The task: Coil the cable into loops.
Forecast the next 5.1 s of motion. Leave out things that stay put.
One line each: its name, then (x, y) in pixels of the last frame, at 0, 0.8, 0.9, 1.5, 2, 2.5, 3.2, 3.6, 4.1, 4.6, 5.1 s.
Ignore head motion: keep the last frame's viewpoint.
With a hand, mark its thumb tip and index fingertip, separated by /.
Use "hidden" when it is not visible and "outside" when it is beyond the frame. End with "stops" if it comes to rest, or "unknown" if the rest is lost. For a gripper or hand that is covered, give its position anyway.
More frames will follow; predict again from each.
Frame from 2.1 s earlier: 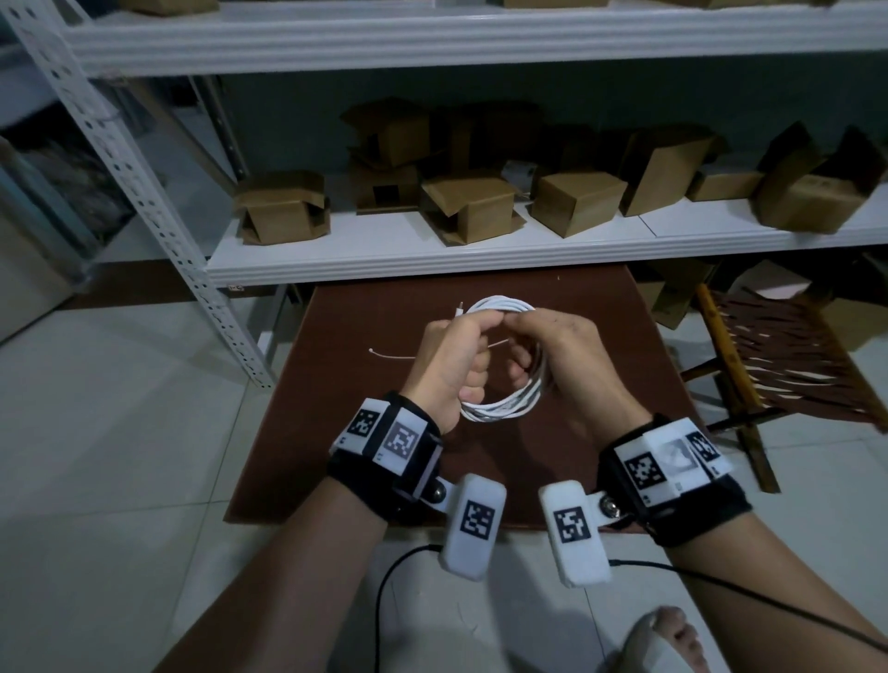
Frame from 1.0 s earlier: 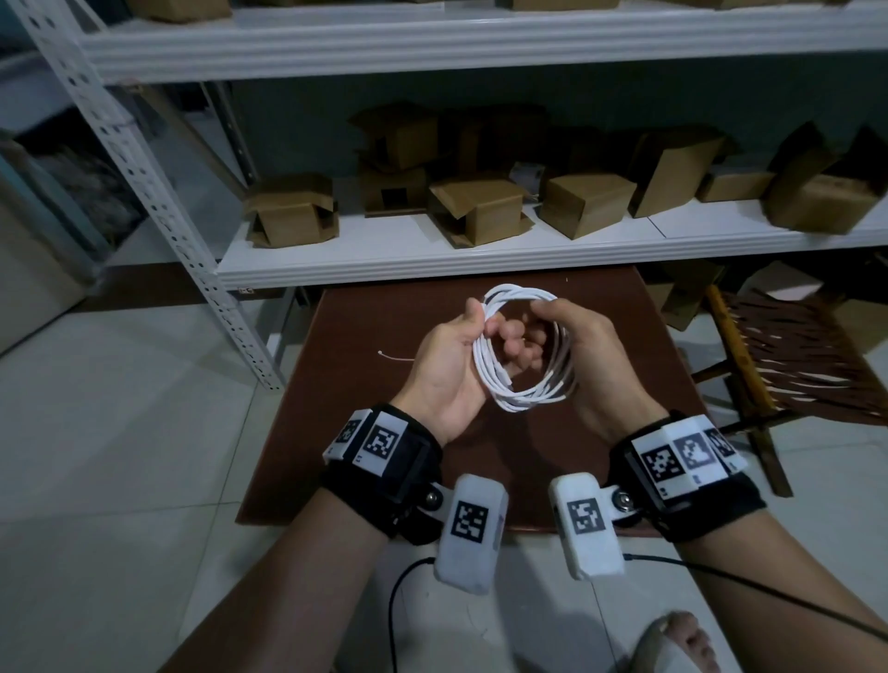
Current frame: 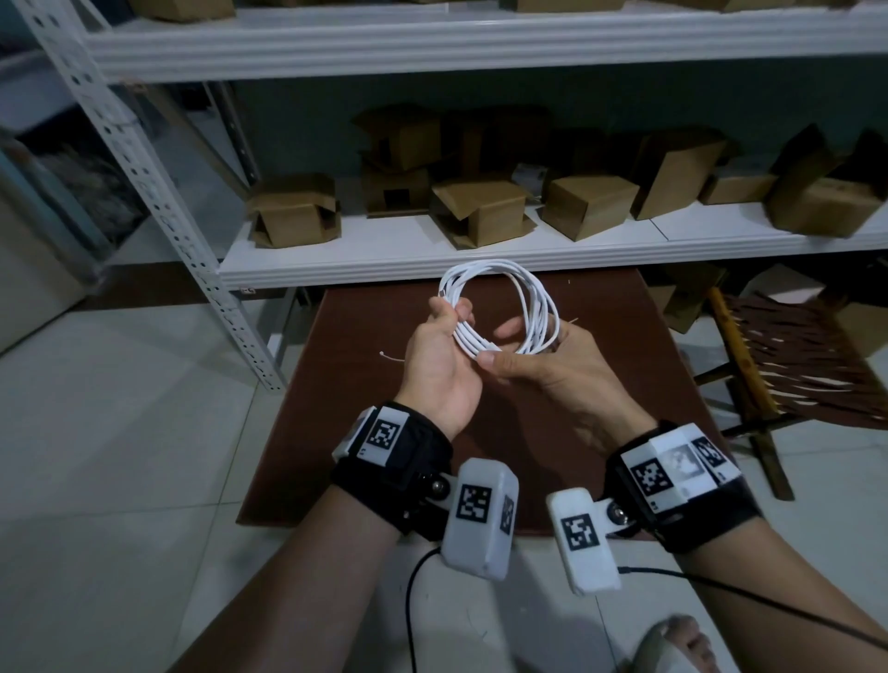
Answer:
coiled white cable: (498, 309) (497, 311) (502, 310) (523, 306) (529, 307) (518, 315) (509, 315) (412, 278) (350, 263) (346, 265) (370, 270)
white zip tie: (394, 358) (394, 358) (394, 358) (394, 358) (394, 358) (394, 358) (394, 358) (394, 358) (394, 358) (456, 350) (469, 387)
left hand: (441, 300)/(464, 313) (438, 302)/(468, 322) (440, 304)/(474, 325) (461, 301)/(487, 314) (513, 341)/(513, 312) (495, 360)/(501, 356) (484, 356)/(470, 374) (403, 311)/(402, 329) (345, 288)/(346, 312) (340, 290)/(338, 315) (368, 294)/(368, 322)
right hand: (485, 364)/(501, 340) (482, 358)/(490, 347) (480, 353)/(489, 340) (499, 348)/(503, 353) (513, 354)/(513, 354) (506, 363)/(502, 362) (502, 359)/(496, 361) (483, 350)/(481, 340) (453, 376)/(451, 376) (429, 380)/(431, 369) (483, 390)/(470, 392)

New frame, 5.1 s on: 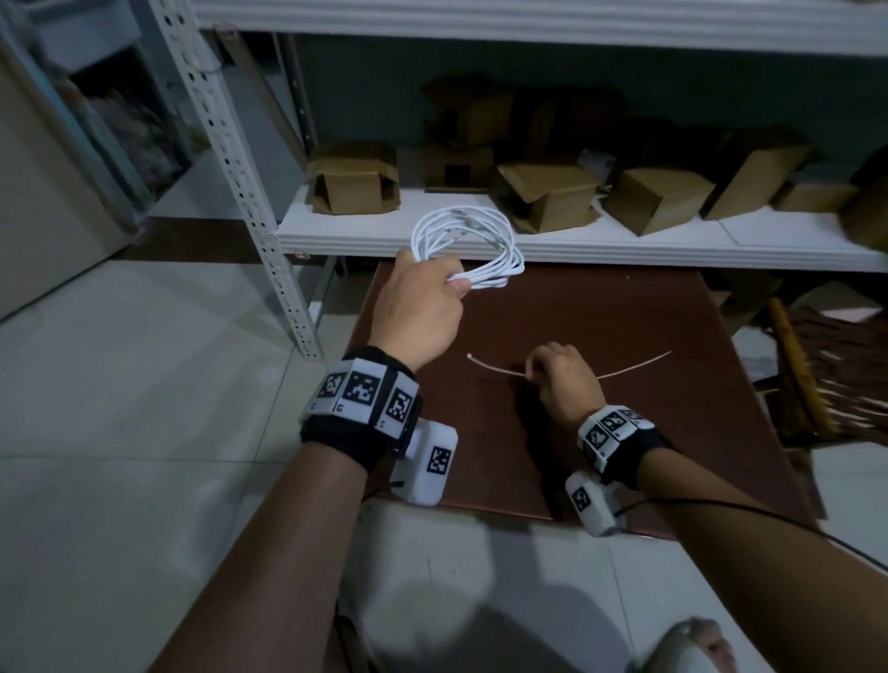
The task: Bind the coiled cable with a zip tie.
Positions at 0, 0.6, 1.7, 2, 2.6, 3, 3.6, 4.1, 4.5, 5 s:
coiled white cable: (466, 247) (542, 262) (575, 271) (580, 272) (573, 272) (573, 286) (586, 280) (603, 277) (604, 272) (594, 273)
white zip tie: (572, 376) (606, 323) (628, 313) (633, 309) (621, 286) (652, 362) (640, 391) (650, 389) (653, 388) (658, 380)
left hand: (459, 271)/(459, 300) (527, 290)/(528, 320) (563, 299)/(581, 325) (571, 300)/(586, 325) (571, 302)/(571, 328) (560, 309)/(571, 342) (575, 312)/(586, 339) (585, 315)/(581, 295) (605, 303)/(627, 275) (573, 307)/(620, 272)
right hand: (542, 379)/(530, 380) (588, 331)/(583, 335) (587, 329)/(582, 320) (586, 320)/(583, 324) (600, 317)/(582, 328) (587, 319)/(571, 333) (590, 308)/(571, 314) (605, 298)/(595, 303) (604, 296)/(592, 300) (596, 290)/(586, 313)

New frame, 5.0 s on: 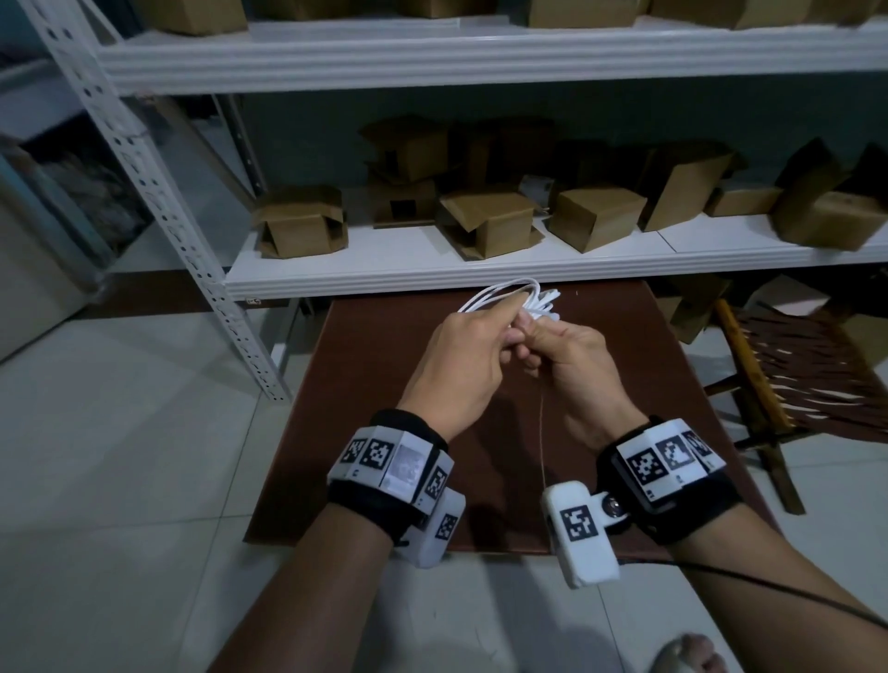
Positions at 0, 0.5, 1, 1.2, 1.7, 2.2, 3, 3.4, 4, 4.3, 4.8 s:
coiled white cable: (512, 298) (522, 310) (516, 310) (517, 306) (501, 303) (400, 304) (409, 320) (427, 330) (467, 323) (472, 318) (474, 320)
white zip tie: (541, 409) (545, 409) (563, 423) (563, 424) (552, 395) (465, 333) (465, 343) (470, 344) (504, 390) (504, 386) (508, 394)
left hand: (498, 333)/(537, 296) (497, 324)/(530, 305) (491, 317)/(521, 298) (494, 315)/(521, 291) (477, 304)/(496, 264) (369, 279)/(375, 250) (376, 296)/(390, 280) (396, 308)/(420, 290) (441, 313)/(465, 313) (448, 311)/(472, 316) (446, 307)/(475, 301)
right hand: (516, 315)/(508, 338) (508, 319)/(506, 346) (505, 330)/(501, 354) (505, 334)/(492, 347) (501, 328)/(513, 317) (503, 352)/(496, 350) (500, 335)/(491, 331) (517, 324)/(491, 315) (510, 325)/(499, 298) (516, 313)/(501, 321) (507, 321)/(502, 321)

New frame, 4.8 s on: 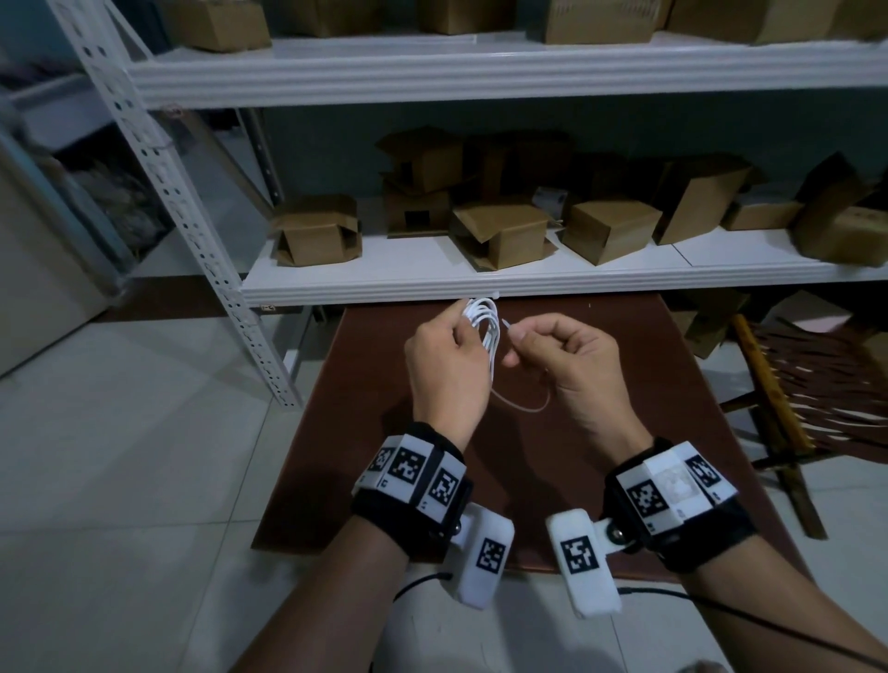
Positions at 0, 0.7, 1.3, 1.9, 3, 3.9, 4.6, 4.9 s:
coiled white cable: (486, 333) (505, 331) (508, 338) (506, 351) (513, 363) (521, 373) (527, 372) (528, 380)
white zip tie: (519, 408) (535, 412) (533, 416) (528, 420) (533, 426) (535, 435) (537, 439) (539, 441)
left hand: (457, 319)/(487, 314) (479, 325)/(510, 315) (485, 324)/(517, 309) (481, 325)/(513, 311) (496, 327)/(523, 315) (504, 341)/(535, 342) (505, 345)/(535, 334) (506, 343)/(531, 341)
right hand: (519, 335)/(514, 335) (532, 323)/(521, 317) (528, 318)/(523, 306) (522, 321)/(517, 307) (525, 320)/(521, 305) (531, 318)/(528, 301) (532, 317)/(533, 308) (533, 319)/(531, 296)

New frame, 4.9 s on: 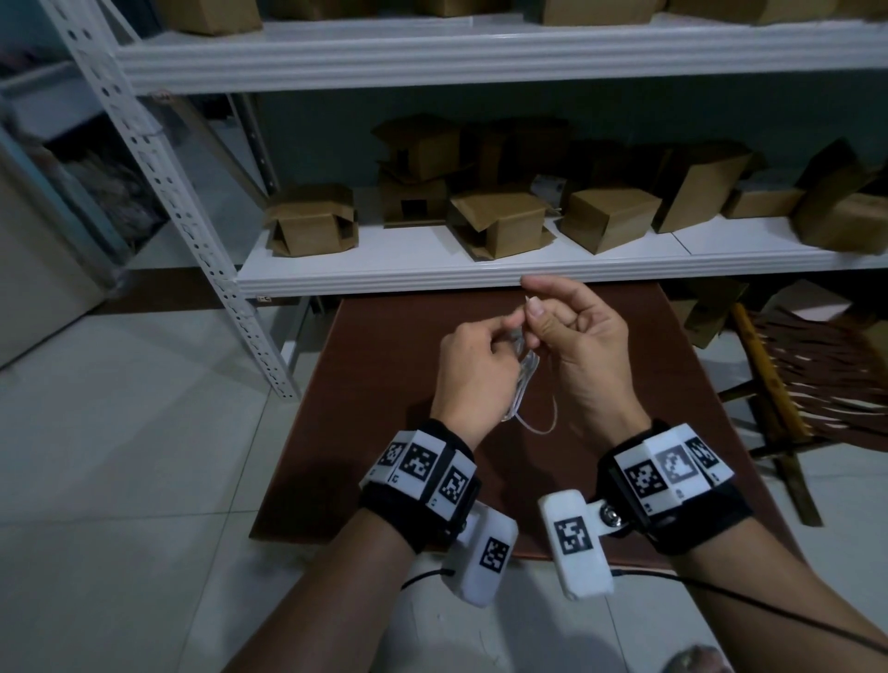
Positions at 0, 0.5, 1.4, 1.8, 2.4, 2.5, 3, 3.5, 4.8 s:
left hand: (503, 332)/(528, 330) (496, 333)/(528, 322) (508, 339)/(540, 344) (508, 334)/(542, 337) (514, 341)/(549, 352) (514, 341)/(549, 350) (512, 352)/(556, 342) (507, 352)/(555, 337) (489, 330)/(533, 309)
right hand: (529, 307)/(527, 284) (530, 318)/(527, 290) (540, 318)/(529, 297) (543, 294)/(539, 304) (543, 302)/(544, 307) (545, 306)/(543, 306) (548, 323)/(545, 310) (552, 320)/(547, 306) (545, 313)/(540, 303)

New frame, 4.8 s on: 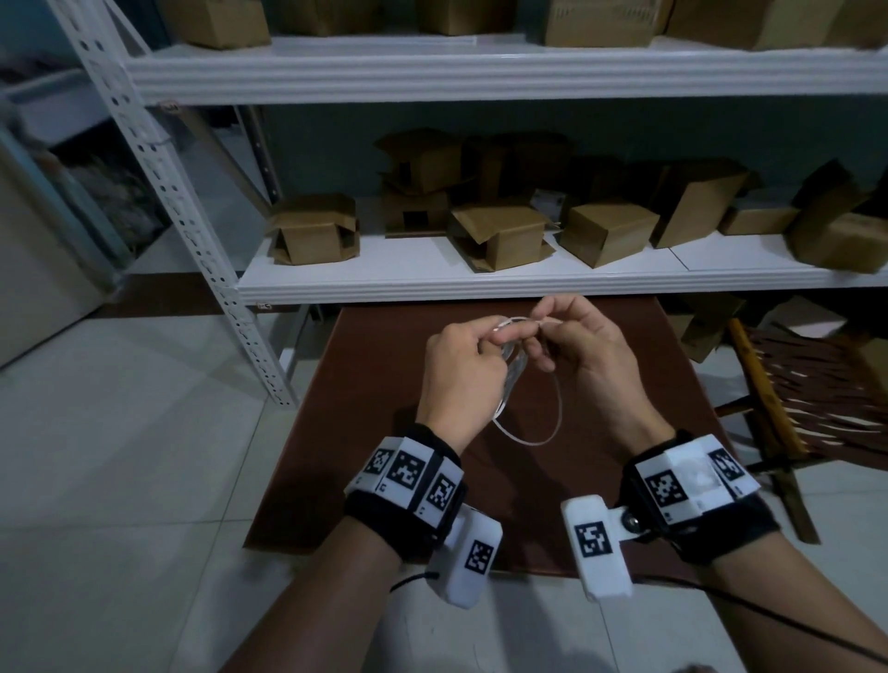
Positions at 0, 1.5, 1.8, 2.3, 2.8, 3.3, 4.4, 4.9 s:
coiled white cable: (512, 369) (504, 360) (509, 364) (511, 363) (514, 365) (508, 356) (492, 348) (495, 345)
white zip tie: (531, 443) (500, 455) (512, 449) (515, 451) (509, 448) (499, 446) (520, 431) (521, 426)
left hand: (489, 342)/(532, 322) (485, 355)/(513, 358) (488, 352)/(512, 341) (491, 349)/(513, 339) (497, 352)/(518, 345) (493, 342)/(518, 348) (472, 332)/(506, 345) (485, 338)/(509, 355)
right hand: (544, 326)/(539, 317) (527, 352)/(525, 361) (541, 332)/(539, 338) (546, 335)/(543, 340) (551, 335)/(546, 343) (544, 323)/(543, 327) (519, 372)/(507, 345) (516, 341)/(509, 312)

